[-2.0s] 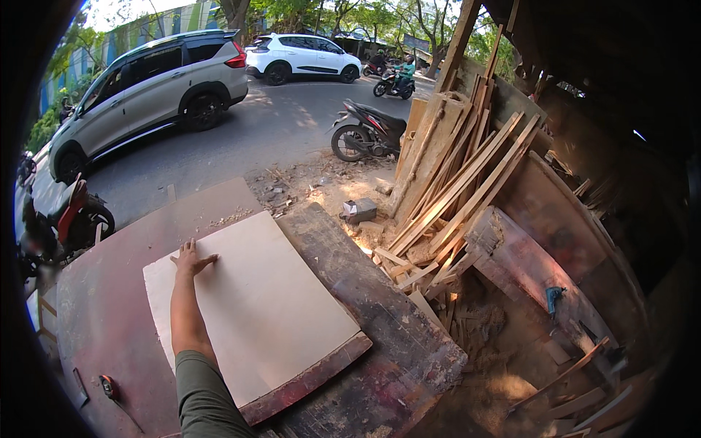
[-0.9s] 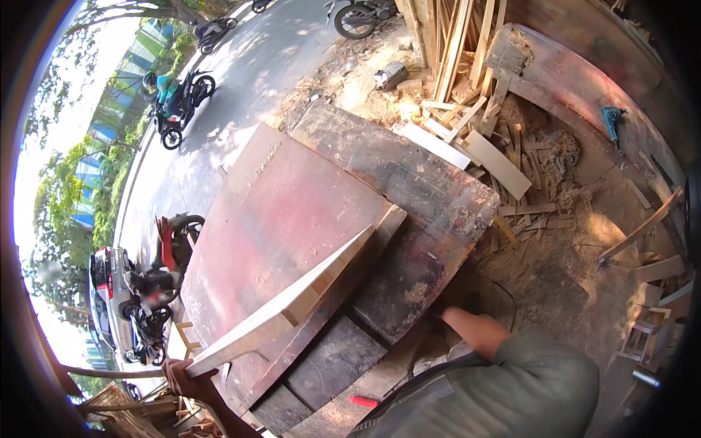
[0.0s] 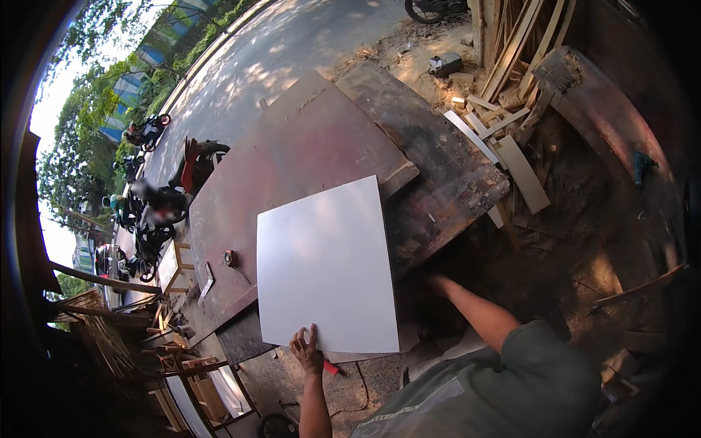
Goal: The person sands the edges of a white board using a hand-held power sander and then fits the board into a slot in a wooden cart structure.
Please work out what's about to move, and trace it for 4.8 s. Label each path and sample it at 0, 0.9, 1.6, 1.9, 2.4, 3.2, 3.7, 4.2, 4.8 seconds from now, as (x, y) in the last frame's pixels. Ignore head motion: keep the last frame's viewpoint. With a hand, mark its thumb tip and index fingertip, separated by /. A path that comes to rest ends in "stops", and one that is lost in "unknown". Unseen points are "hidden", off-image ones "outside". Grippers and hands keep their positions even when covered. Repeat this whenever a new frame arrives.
white square board: (325, 266) (296, 260) (276, 260) (300, 307) (290, 299) (338, 271) stops
hand-held power sander: hidden hidden hidden hidden hidden hidden (481, 220) (476, 217) (520, 243)
left hand: (312, 344)/(312, 326) (287, 328)/(298, 322) (247, 321)/(256, 316) (279, 373)/(291, 366) (262, 366)/(277, 367) (318, 294)/(299, 286) (315, 281)/(293, 279) (323, 263)/(300, 261) (307, 281)/(291, 276)
right hand: (418, 275)/(416, 283) (368, 226)/(366, 218) (353, 234)/(350, 225) (394, 290)/(387, 276) (339, 272)/(357, 259) (486, 282)/(496, 283) (485, 253)/(491, 253) (469, 229)/(479, 222) (511, 261)/(511, 256)

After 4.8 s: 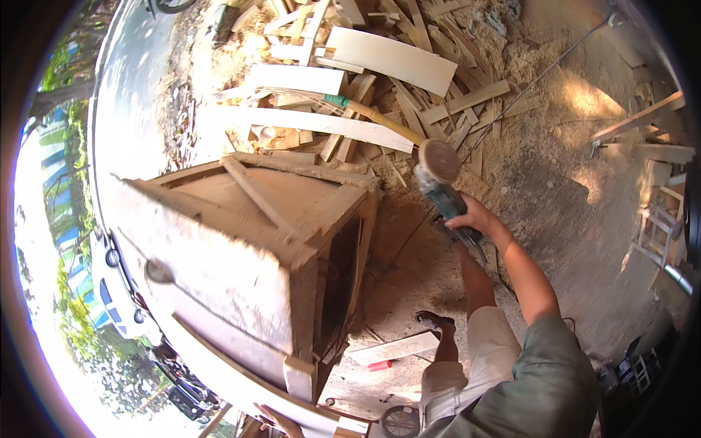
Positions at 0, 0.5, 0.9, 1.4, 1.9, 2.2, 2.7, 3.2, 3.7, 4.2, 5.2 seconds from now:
hand-held power sander: (446, 195) (540, 417) outside outside outside outside outside outside outside (417, 421) outside
left hand: (262, 404)/(254, 400) (361, 409)/(325, 398) outside outside (293, 417)/(278, 409) (289, 404)/(269, 400) stops
right hand: (450, 221)/(449, 204) (541, 398)/(547, 356) outside outside outside outside/(359, 436) outside/(372, 434) outside/(387, 423) outside/(372, 431) (415, 413)/(415, 396) (388, 432)/outside

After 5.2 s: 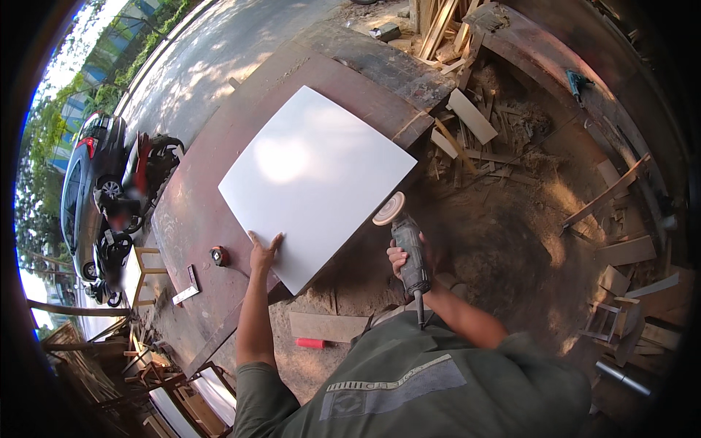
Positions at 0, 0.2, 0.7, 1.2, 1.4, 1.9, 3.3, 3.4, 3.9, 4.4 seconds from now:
hand-held power sander: (407, 246) (384, 270) (365, 291) (447, 204) (455, 198) (465, 184) (457, 193) (448, 208) (491, 221) (523, 228)
left hand: (281, 236)/(246, 232) (282, 237)/(246, 234) (280, 240)/(246, 235) (281, 238)/(247, 233) (281, 239)/(247, 235) (282, 238)/(247, 233) (285, 235)/(248, 233) (283, 235)/(247, 233) (358, 204)/(339, 182) (408, 166)/(407, 160)
right hand: (424, 235)/(397, 241) (399, 256)/(374, 267) (375, 276)/(352, 291) (460, 190)/(435, 202) (461, 181)/(445, 199) (467, 168)/(456, 188) (461, 178)/(447, 194) (456, 193)/(439, 205) (514, 217)/(485, 219) (536, 226)/(512, 231)

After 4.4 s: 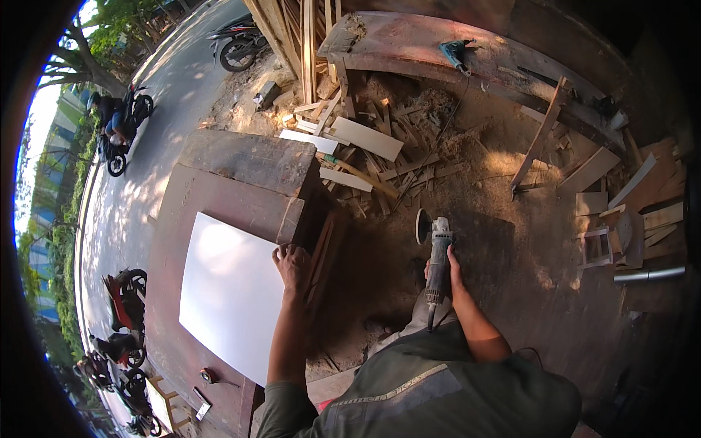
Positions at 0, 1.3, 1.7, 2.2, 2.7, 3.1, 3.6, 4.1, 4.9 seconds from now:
white square board: (235, 293) (235, 293) (235, 293) (235, 293) (235, 293) (231, 297) (213, 293) (148, 293) (143, 364)
hand-held power sander: (437, 256) (440, 220) (443, 219) (442, 216) (442, 216) hidden hidden hidden hidden
left hand: (303, 254)/(301, 247) (393, 323)/(380, 313) (394, 322)/(383, 313) (403, 334)/(391, 330) (399, 319)/(399, 315) (351, 352)/(354, 354) (414, 371)/(425, 367) (435, 396)/(446, 390) outside
right hand: (453, 245)/(430, 261) (435, 226)/(440, 230) (433, 221)/(443, 225) (418, 240)/(432, 230) (352, 297)/(354, 301) (280, 293)/(279, 297) (240, 275)/(242, 275) (128, 277)/(129, 272) (112, 382)/(97, 367)

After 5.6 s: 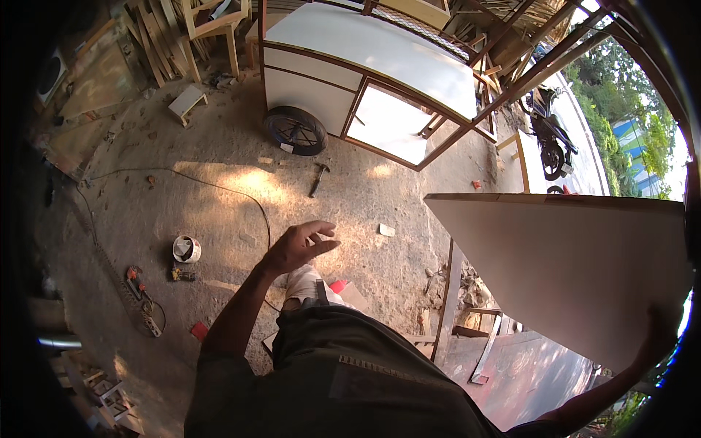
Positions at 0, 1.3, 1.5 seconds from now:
white square board: (575, 268) (386, 154) (387, 155)
left hand: (334, 246)/(334, 227) (367, 158)/(365, 161) (365, 151)/(365, 154)
right hand: (656, 313)/(675, 302) (422, 164)/(429, 168) (433, 174)/(438, 189)

